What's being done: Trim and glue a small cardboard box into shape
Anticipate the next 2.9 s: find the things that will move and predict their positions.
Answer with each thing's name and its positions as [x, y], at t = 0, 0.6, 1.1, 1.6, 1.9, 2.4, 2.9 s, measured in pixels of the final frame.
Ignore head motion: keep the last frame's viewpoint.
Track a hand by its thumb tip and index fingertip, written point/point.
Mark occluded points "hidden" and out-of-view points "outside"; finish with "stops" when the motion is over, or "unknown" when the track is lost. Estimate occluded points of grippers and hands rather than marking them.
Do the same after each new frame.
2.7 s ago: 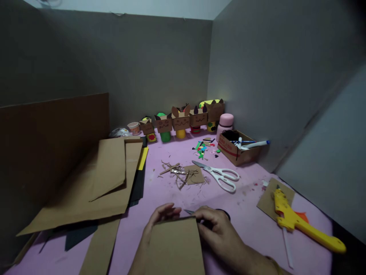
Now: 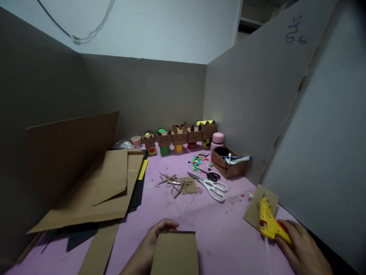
small cardboard box: [176, 254] [176, 249] [178, 239] stops
yellow hot glue gun: [270, 223] [269, 219] [300, 218] [328, 226] [334, 227] [335, 230] [323, 226]
small cardboard mat with glue spots: [259, 208] [259, 208] [259, 208] [259, 208] [269, 208] [257, 195] [258, 188]
right hand: [278, 234]/[277, 222] [275, 231]/[274, 219] [293, 233]/[289, 220] [296, 234]/[291, 227] [298, 236]/[290, 227] [294, 239]/[290, 229] [288, 237]/[285, 226]

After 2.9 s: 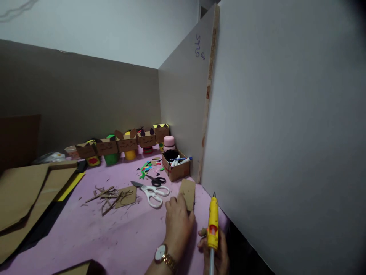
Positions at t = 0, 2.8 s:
yellow hot glue gun: [213, 225] outside
small cardboard mat with glue spots: [187, 194] [153, 213]
right hand: [205, 238]/[211, 226] outside

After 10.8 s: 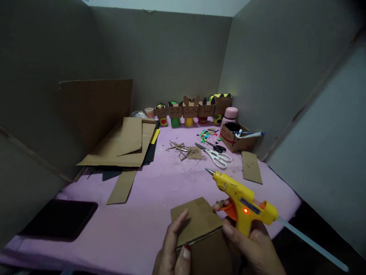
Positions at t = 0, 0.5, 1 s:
yellow hot glue gun: [245, 205] [247, 214] [250, 217]

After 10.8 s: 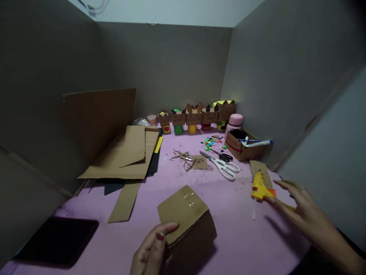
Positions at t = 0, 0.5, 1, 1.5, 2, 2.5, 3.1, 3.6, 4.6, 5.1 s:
small cardboard box: hidden [218, 251] [218, 245] [218, 243] [211, 230] [212, 224] [212, 222] [212, 220] [213, 220] [215, 220]
right hand: [269, 197]/[270, 183] [224, 226]/[216, 244] [230, 267]/[208, 238] [226, 246]/[212, 232] [212, 247]/[204, 225] [215, 233]/[207, 217] [215, 232]/[209, 213] [215, 229]/[208, 212] [216, 229]/[209, 213] [219, 237]/[210, 218]

